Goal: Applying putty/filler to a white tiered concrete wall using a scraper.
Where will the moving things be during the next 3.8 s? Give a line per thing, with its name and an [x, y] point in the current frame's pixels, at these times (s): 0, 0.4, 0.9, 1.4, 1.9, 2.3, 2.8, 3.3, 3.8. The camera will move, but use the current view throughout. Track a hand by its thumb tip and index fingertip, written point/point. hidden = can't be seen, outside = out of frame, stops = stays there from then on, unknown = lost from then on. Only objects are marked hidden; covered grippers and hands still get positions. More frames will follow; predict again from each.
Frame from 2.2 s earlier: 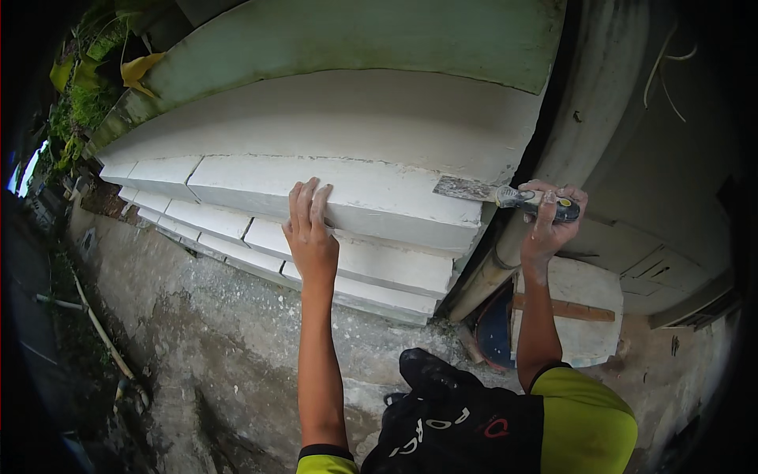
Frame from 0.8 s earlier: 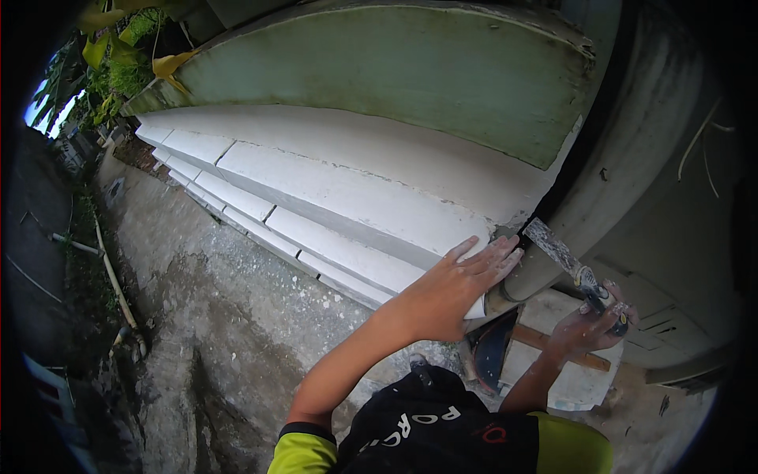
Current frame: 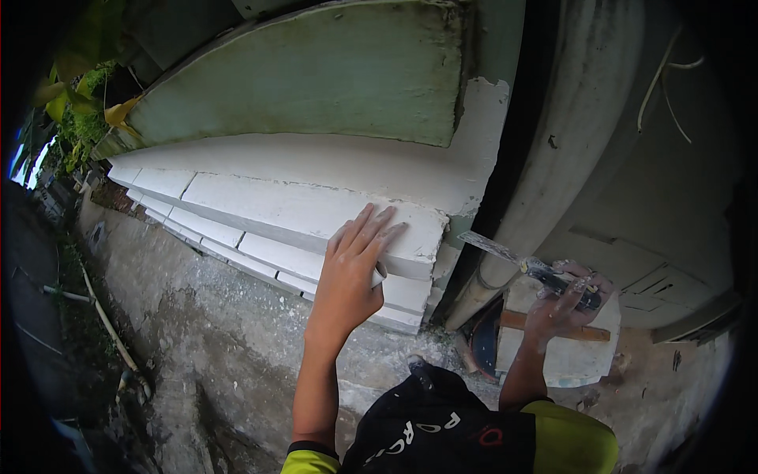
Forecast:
metal putty scraper with dark handle: [528, 267] [456, 295] [443, 304] [449, 302] [444, 290] [449, 286] [489, 282] [494, 278] [510, 311]
right hand: [577, 279]/[586, 280] [458, 321]/[474, 308] [440, 321]/[445, 291] [449, 319]/[451, 291] [442, 307]/[446, 281] [449, 305]/[452, 277] [486, 309]/[495, 276] [501, 309]/[529, 297] [464, 373]/[498, 347]

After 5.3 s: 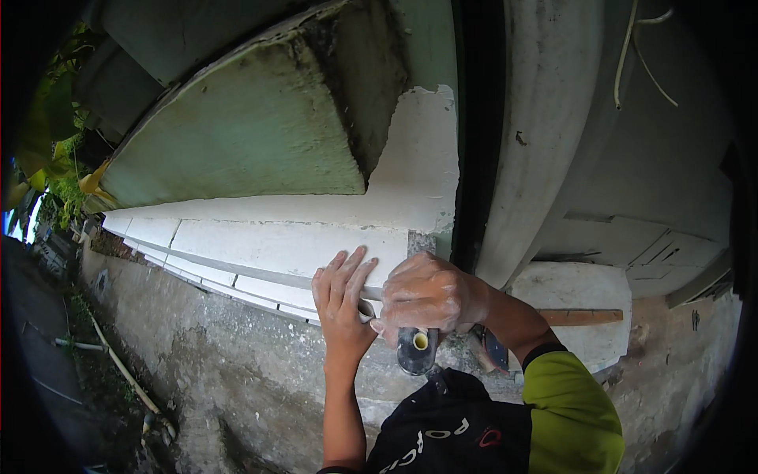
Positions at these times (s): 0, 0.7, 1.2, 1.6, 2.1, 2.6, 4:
metal putty scraper with dark handle: [419, 296] [525, 350] [565, 322] [564, 317] [528, 286] [555, 293] [315, 261]
small white roll of sandpaper: [365, 312] [360, 319] [369, 313] [376, 309] [385, 303] hidden [379, 380]
left hand: [372, 296]/[373, 262] [354, 313]/[370, 257] [433, 301]/[431, 230] [419, 302]/[401, 239] [383, 307]/[388, 249] [370, 293]/[383, 238] [397, 380]/[385, 354]
right hand: [400, 350]/[380, 325] [504, 396]/[519, 362] [564, 345]/[564, 325] [577, 348]/[587, 306] [591, 330]/[586, 284] [624, 296]/[620, 255] [343, 277]/[329, 251]

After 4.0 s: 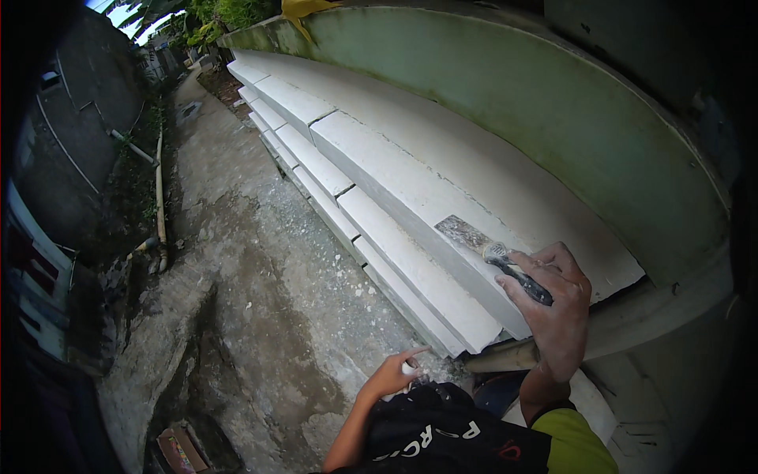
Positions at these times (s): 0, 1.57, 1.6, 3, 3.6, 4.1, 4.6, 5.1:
metal putty scraper with dark handle: [495, 254] [426, 182] [421, 175] [379, 130] [372, 137] [370, 135] [354, 122] [347, 119]
small white roll of sandpaper: [410, 367] [368, 281] [361, 280] [278, 327] [298, 321] [297, 315] [308, 311] [302, 316]
left hand: [424, 378]/[432, 350] [355, 253]/[361, 249] [347, 253]/[355, 249] [271, 306]/[278, 308] [292, 299]/[299, 302] [289, 294]/[297, 298] [303, 288]/[309, 290] [299, 294]/[304, 297]
right hand: [506, 284]/[515, 256] [440, 199]/[438, 182] [433, 190]/[431, 175] [380, 138]/[392, 131] [372, 145]/[385, 137] [368, 142]/[382, 135] [358, 130]/[369, 124] [346, 125]/[356, 117]

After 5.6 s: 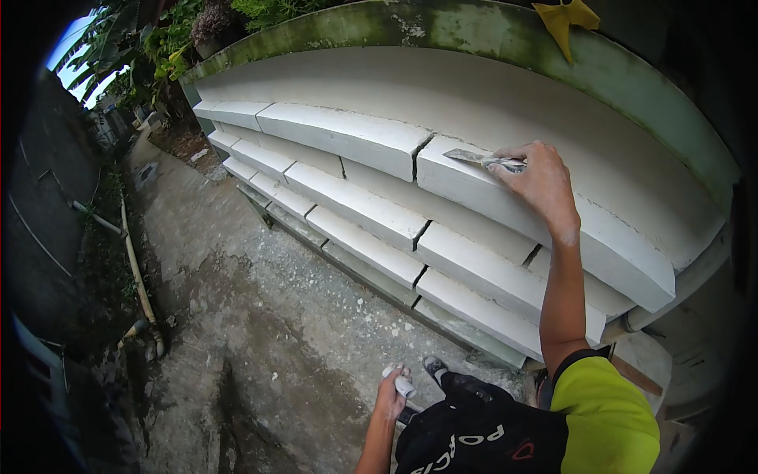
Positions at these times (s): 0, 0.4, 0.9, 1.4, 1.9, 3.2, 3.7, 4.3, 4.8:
metal putty scraper with dark handle: [488, 162] [490, 154] [454, 143] [467, 167] [503, 187] [435, 172] [448, 110] [457, 99] [464, 104]
small white roll of sandpaper: [400, 383] [395, 376] [408, 373] [389, 382] [382, 350] [430, 233] stops
left hand: [401, 370]/[394, 364] [396, 367]/[384, 357] [406, 363]/[400, 352] [385, 371]/[378, 363] [372, 330]/[378, 329] [430, 239]/[428, 222] [432, 236]/[432, 221] stops
right hand: [490, 166]/[495, 155] [502, 162]/[505, 151] [459, 151]/[465, 141] [473, 181]/[478, 170] [513, 200]/[535, 192] [427, 171]/[425, 165] [427, 111]/[459, 93] [432, 104]/[465, 84] [441, 96]/[467, 86]

